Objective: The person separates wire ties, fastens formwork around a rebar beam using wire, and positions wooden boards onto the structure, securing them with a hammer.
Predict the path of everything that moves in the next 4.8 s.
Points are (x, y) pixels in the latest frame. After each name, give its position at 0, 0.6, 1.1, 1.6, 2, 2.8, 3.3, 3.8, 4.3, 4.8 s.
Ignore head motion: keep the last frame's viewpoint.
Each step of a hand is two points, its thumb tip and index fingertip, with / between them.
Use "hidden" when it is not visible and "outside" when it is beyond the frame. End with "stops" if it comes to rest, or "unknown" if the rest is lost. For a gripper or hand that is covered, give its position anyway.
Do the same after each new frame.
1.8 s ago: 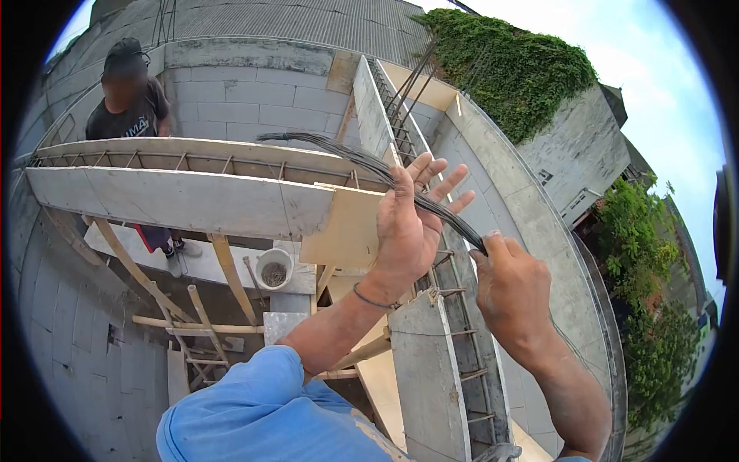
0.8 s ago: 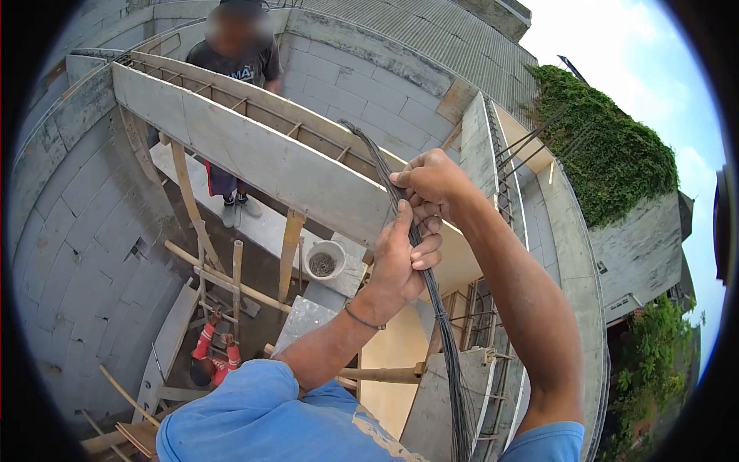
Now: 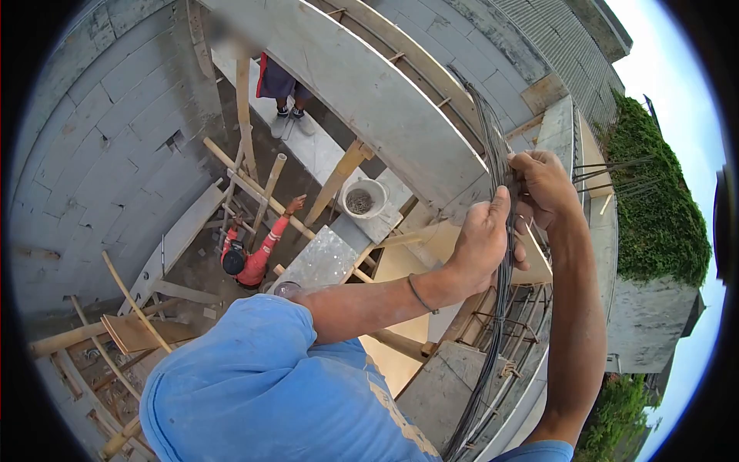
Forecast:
thick bundle of dark tie wires: (506, 263) (498, 269) (492, 267) (500, 282) (505, 286) (513, 294) (531, 298) (505, 275) (517, 274) (505, 260)
thin bunch of tie wires: hidden hidden hidden hidden hidden (538, 266) (552, 276) (564, 285) (586, 309) (567, 289)
left hand: (502, 184)/(526, 211) (503, 184)/(524, 213) (500, 182)/(522, 205) (510, 180)/(527, 209) (516, 187)/(528, 215) (526, 200)/(526, 234) (529, 166)/(543, 196) (506, 33)/(517, 46) (491, 37)/(490, 43) (462, 16)/(500, 31)
right hand: (514, 152)/(512, 166) (500, 151)/(500, 163) (494, 135)/(497, 151) (523, 170)/(526, 190) (536, 191)/(536, 209) (542, 182)/(545, 201) (579, 177)/(570, 193) (592, 176)/(584, 197) (614, 195)/(602, 221) (593, 186)/(578, 205)

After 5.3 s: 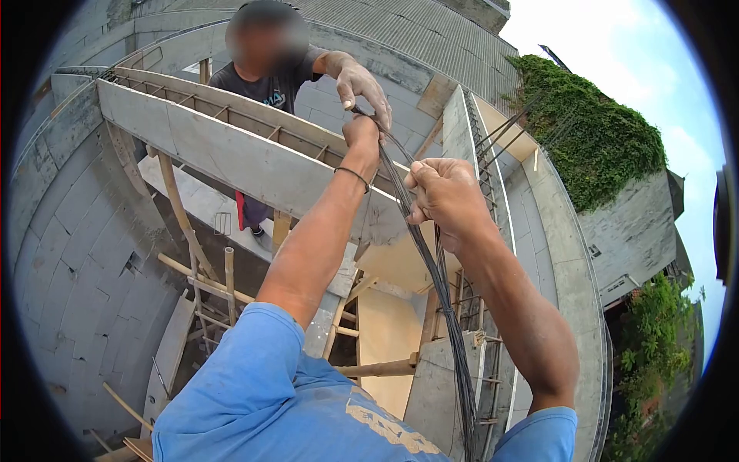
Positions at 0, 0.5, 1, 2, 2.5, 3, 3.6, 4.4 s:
thick bundle of dark tie wires: (432, 268) (433, 269) (439, 284) (409, 269) (441, 215) (395, 235) (380, 248) hidden
thin bunch of tie wires: (440, 254) (472, 250) (462, 231) (426, 154) (478, 139) (468, 127) (516, 137) hidden
left hand: (364, 108)/(375, 116) (349, 131)/(355, 128) (349, 134)/(384, 149) (400, 220)/(423, 228) (436, 175)/(460, 191) (394, 233)/(414, 244) (378, 190)/(402, 201) (491, 215)/(509, 204)
right hand: (415, 160)/(408, 183) (487, 163)/(478, 193) (511, 146)/(492, 159) (447, 16)/(449, 23) outside/(506, 6) (518, 12)/(524, 14) (629, 106)/(631, 101) unknown

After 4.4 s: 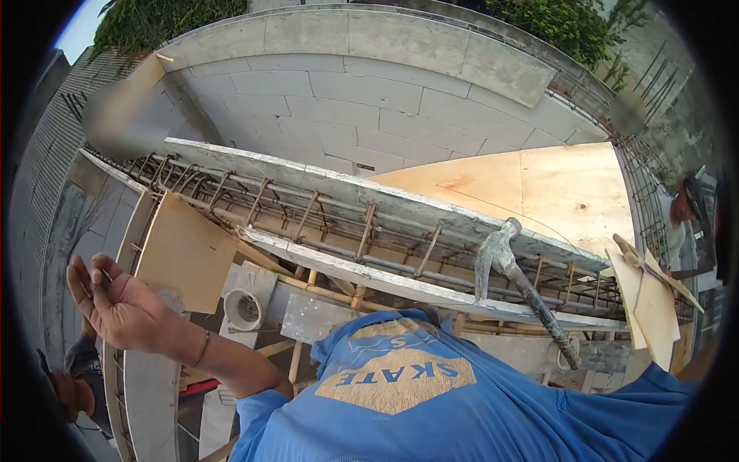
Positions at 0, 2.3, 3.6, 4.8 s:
thin bunch of tie wires: hidden (581, 229) (521, 189) (398, 63)
stack of small plywood boards: (647, 300) (647, 300) (665, 323) (635, 450)
left hand: (90, 279)/(77, 258) (453, 51)/(446, 59) (426, 36)/(425, 46) outside/(396, 1)

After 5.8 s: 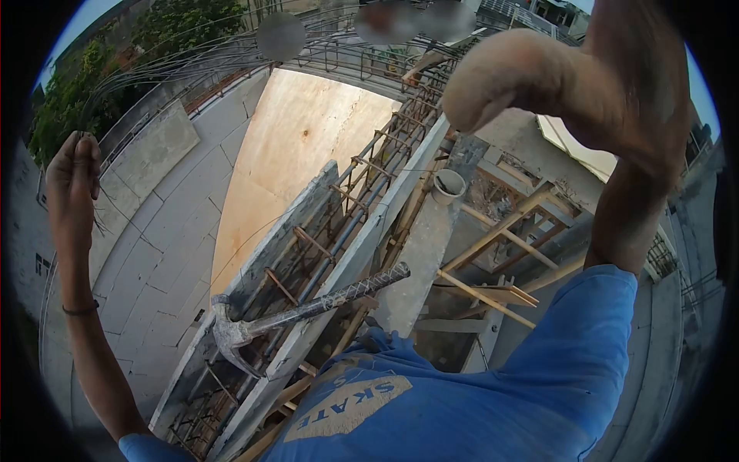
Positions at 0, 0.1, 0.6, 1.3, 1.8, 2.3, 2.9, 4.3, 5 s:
thin bunch of tie wires: (208, 55) (231, 41) (330, 137) (303, 221) (316, 237) (317, 246) (280, 246) hidden hidden
left hand: (86, 136)/(97, 153) (96, 114)/(106, 132) (159, 108)/(156, 122) (199, 189)/(197, 201) (273, 260)/(278, 256) (249, 236)/(247, 236) (236, 240)/(237, 236) unknown
right hand: outside (432, 15)/outside (497, 198)/(489, 177) (422, 258)/(417, 263) (362, 268)/(357, 275) (402, 264)/(393, 255) (343, 243)/(340, 237) unknown

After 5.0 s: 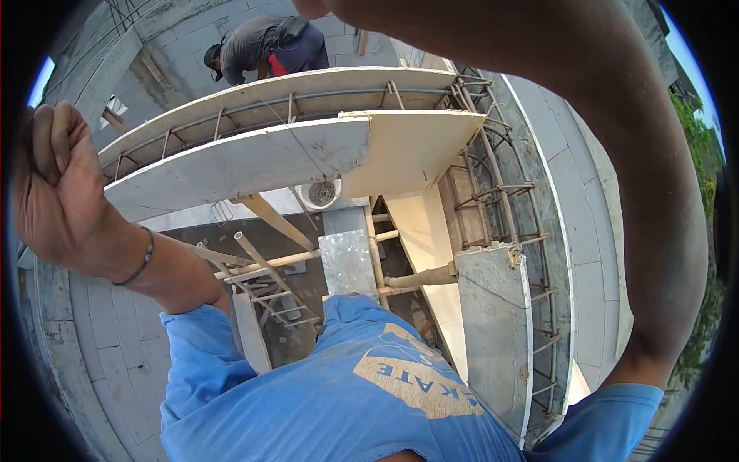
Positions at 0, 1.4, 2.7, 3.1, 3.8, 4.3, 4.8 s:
single strand of tie wire: hidden (370, 112) (359, 118) (362, 116) (365, 130) (358, 120) (368, 114)
claw hammer: (521, 456) (521, 456) (521, 456) (521, 456) (521, 456) (521, 456) outside
right hand: outside (420, 182)/(419, 182) (432, 178)/(430, 177) (412, 169)/(404, 171) (398, 196)/(391, 199) (536, 456)/(547, 455) outside

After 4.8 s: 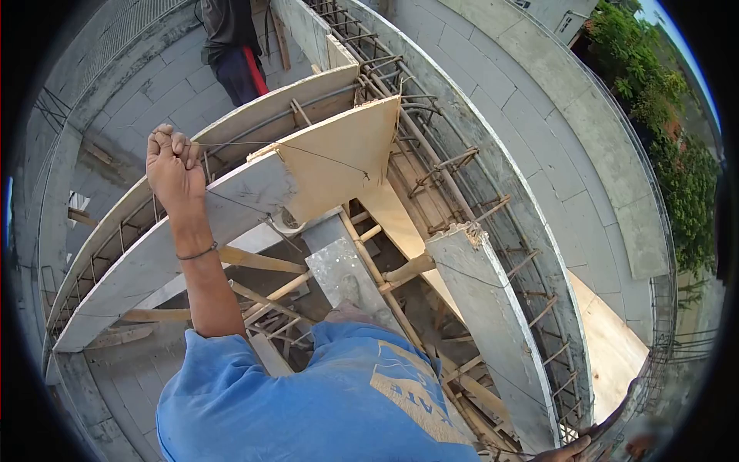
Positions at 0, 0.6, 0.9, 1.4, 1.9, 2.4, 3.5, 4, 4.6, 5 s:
single strand of tie wire: (277, 143) (274, 143) (275, 143) (384, 92) (388, 103) (382, 96) (372, 92) (375, 90) (399, 94) (400, 96)
claw hammer: (606, 422) (403, 301) (400, 280) (390, 275) (400, 258) (387, 237) (379, 215) (392, 251) (372, 231) (401, 236)
left hand: (156, 128)/(167, 125) (159, 126)/(169, 123) (163, 96)/(175, 94) outside (292, 71)/(293, 79) (302, 87)/(297, 97) (299, 83)/(295, 89) (300, 86)/(294, 92) (295, 92)/(293, 90) (297, 85)/(295, 83)
right hand: (590, 437)/(603, 429) (415, 319)/(416, 314) (395, 293)/(402, 291) (385, 289)/(388, 279) (397, 272)/(398, 267) (378, 239)/(382, 237) (370, 220)/(370, 223) (372, 227)/(370, 231) (367, 238)/(373, 240) (381, 233)/(380, 241)

